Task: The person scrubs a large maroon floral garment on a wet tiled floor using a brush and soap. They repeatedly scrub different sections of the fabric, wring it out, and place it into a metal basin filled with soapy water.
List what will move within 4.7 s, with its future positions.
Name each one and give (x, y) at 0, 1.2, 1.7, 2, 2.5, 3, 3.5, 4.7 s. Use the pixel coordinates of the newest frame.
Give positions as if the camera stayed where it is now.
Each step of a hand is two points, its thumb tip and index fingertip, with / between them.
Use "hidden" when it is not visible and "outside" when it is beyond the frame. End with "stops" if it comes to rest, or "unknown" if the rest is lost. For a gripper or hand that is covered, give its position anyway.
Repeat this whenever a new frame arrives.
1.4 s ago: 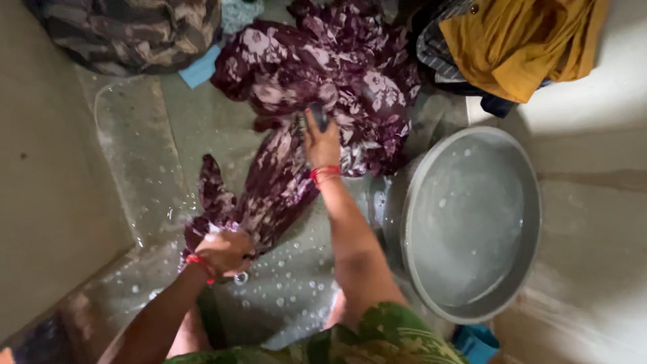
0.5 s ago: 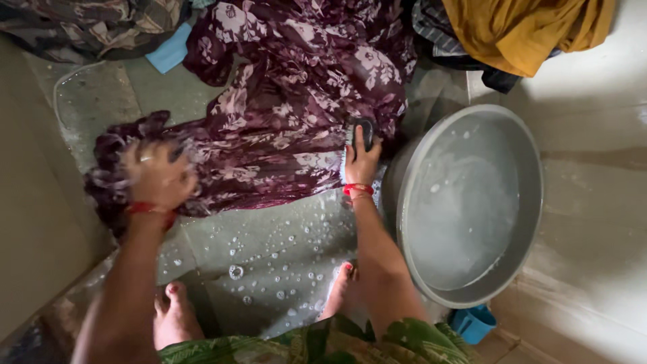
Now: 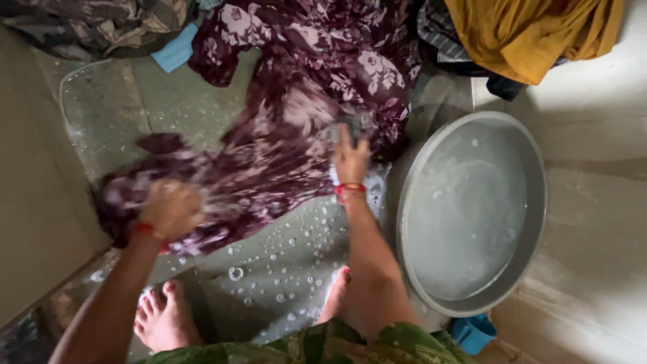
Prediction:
maroon floral garment: (288, 126) (298, 129) (297, 142) (299, 138) (295, 132) (291, 135) (291, 139) (272, 141)
scrub brush with green bristles: (349, 134) (339, 127) (366, 134) (248, 167) (246, 170) (259, 127) (272, 127) (279, 117)
left hand: (201, 213)/(202, 201) (301, 184)/(308, 156) (227, 212)/(219, 200) (222, 221)/(213, 205) (215, 223)/(210, 207) (214, 224)/(205, 212) stops
right hand: (337, 147)/(343, 126) (331, 145)/(337, 116) (345, 142)/(351, 120) (267, 167)/(271, 159) (256, 175)/(259, 169) (242, 163)/(242, 141) (253, 140)/(298, 109) (249, 152)/(286, 109)

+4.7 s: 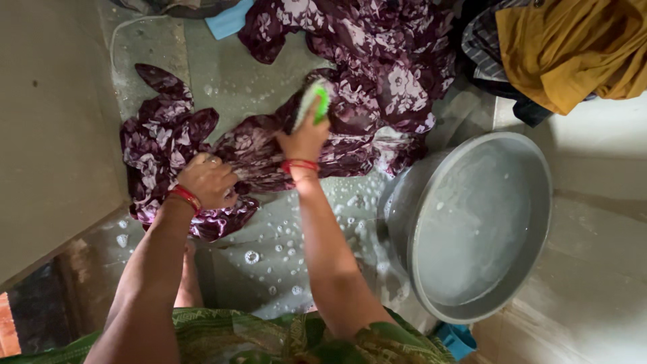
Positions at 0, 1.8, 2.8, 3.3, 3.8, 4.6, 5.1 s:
maroon floral garment: (303, 126) (307, 130) (313, 119) (311, 115) (316, 116) (307, 113) (315, 98)
scrub brush with green bristles: (314, 104) (376, 122) (353, 136) (370, 122) (384, 132) (356, 95) (314, 138)
left hand: (236, 196)/(227, 183) (189, 119)/(183, 123) (310, 160)/(307, 151) (309, 152)/(308, 127) (287, 160)/(288, 132) (287, 199)/(281, 188) (283, 201)/(279, 190)
right hand: (278, 133)/(323, 98) (360, 126)/(362, 129) (337, 155)/(346, 134) (351, 137)/(364, 116) (370, 145)/(385, 126) (332, 124)/(334, 106) (338, 144)/(348, 123)

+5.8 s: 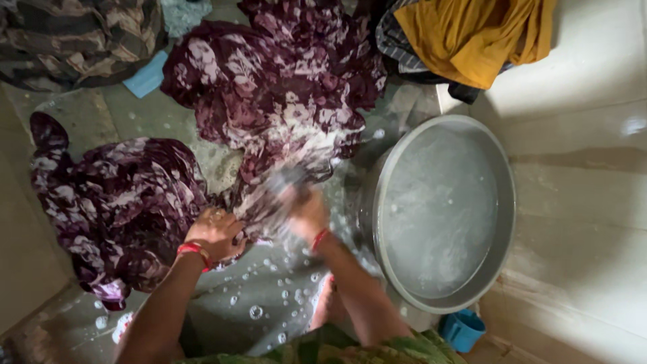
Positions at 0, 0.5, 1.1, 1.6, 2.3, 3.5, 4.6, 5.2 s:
maroon floral garment: (253, 147) (261, 146) (245, 133) (235, 141) (235, 138) (245, 145) (240, 150) (238, 139)
scrub brush with green bristles: (290, 184) (325, 160) (346, 159) (324, 137) (232, 201) (259, 174) (344, 151) (218, 183)
left hand: (245, 240)/(239, 227) (246, 238)/(241, 224) (240, 188)/(243, 169) (224, 248)/(223, 247) (227, 252)/(223, 249) (246, 221)/(246, 208) (218, 240)/(209, 234) (220, 238)/(212, 230)
right hand: (289, 209)/(295, 191) (313, 181)/(319, 167) (329, 174)/(343, 154) (310, 167)/(316, 143) (266, 197)/(265, 174) (279, 180)/(286, 158) (322, 166)/(330, 152) (228, 184)/(231, 169)

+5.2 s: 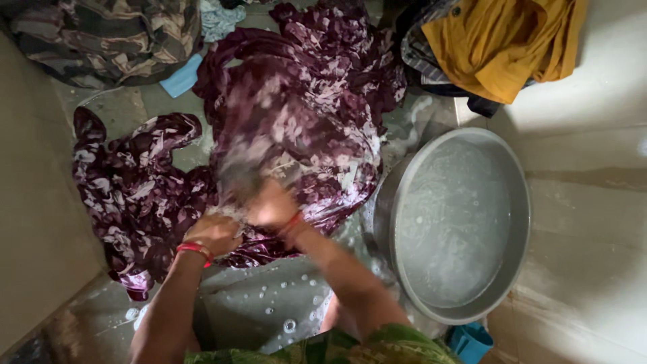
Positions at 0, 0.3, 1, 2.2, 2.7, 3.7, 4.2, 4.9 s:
maroon floral garment: (263, 142) (253, 143) (270, 156) (266, 162) (268, 156) (258, 159) (257, 158) (253, 150)
scrub brush with green bristles: (244, 183) (279, 125) (343, 180) (288, 129) (229, 202) (350, 162) (332, 171) (350, 170)
left hand: (240, 237)/(231, 228) (240, 235)/(231, 228) (268, 195)/(260, 163) (214, 246)/(223, 232) (216, 246)/(225, 232) (228, 212)/(228, 191) (225, 208)/(222, 193) (228, 208)/(221, 179)
right hand: (254, 184)/(257, 170) (268, 164)/(273, 153) (330, 193)/(340, 173) (275, 155)/(271, 129) (253, 212)/(250, 189) (337, 176)/(345, 155) (326, 188)/(330, 168) (334, 185)/(346, 167)

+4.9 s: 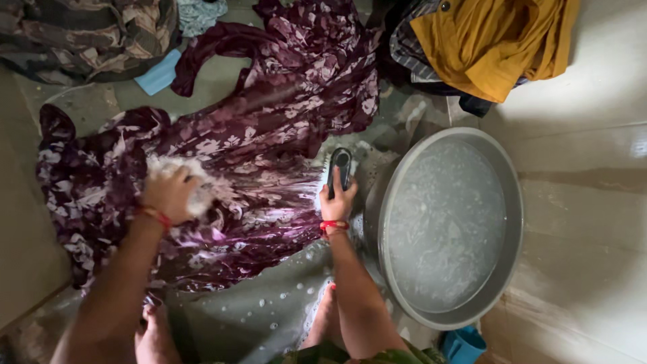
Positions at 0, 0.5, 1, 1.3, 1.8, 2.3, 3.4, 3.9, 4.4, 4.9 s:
maroon floral garment: (238, 152) (233, 150) (229, 151) (233, 153) (237, 155) (232, 155) (243, 163) (244, 166) stops
scrub brush with green bristles: (339, 171) (308, 166) (339, 167) (272, 167) (314, 145) (309, 132) (254, 154) (265, 160) (305, 169) (306, 169)
left hand: (211, 212)/(204, 181) (224, 210)/(226, 182) (270, 192)/(273, 175) (226, 237)/(236, 228) (223, 237)/(234, 229) (256, 235)/(269, 217) (210, 218)/(205, 210) (205, 224)/(202, 215) stops
right hand: (322, 187)/(334, 168) (304, 184)/(309, 162) (323, 183)/(338, 168) (276, 187)/(279, 169) (295, 171)/(300, 143) (294, 148)/(302, 127) (260, 171)/(267, 152) (264, 176)/(276, 162) (291, 189)/(302, 166) (296, 188)/(303, 167)

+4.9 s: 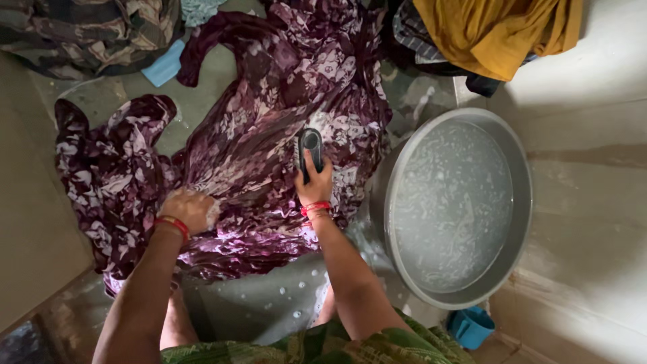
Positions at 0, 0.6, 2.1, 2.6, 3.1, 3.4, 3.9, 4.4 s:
maroon floral garment: (253, 152) (252, 151) (254, 151) (256, 155) (255, 158) (268, 149) (283, 146) (256, 139)
scrub brush with green bristles: (310, 152) (310, 151) (351, 133) (346, 135) (323, 109) (204, 177) (357, 144) (354, 147)
left hand: (215, 211)/(208, 203) (216, 210)/(208, 202) (208, 228)/(210, 207) (213, 224)/(209, 211) (209, 227)/(207, 215) (211, 223)/(208, 211) (275, 209)/(285, 179) (219, 194)/(212, 177)
right hand: (300, 171)/(307, 150) (299, 170)/(307, 148) (327, 146)/(344, 133) (326, 146)/(335, 130) (306, 124)/(316, 107) (251, 176)/(250, 158) (341, 158)/(357, 140) (338, 159)/(351, 140)

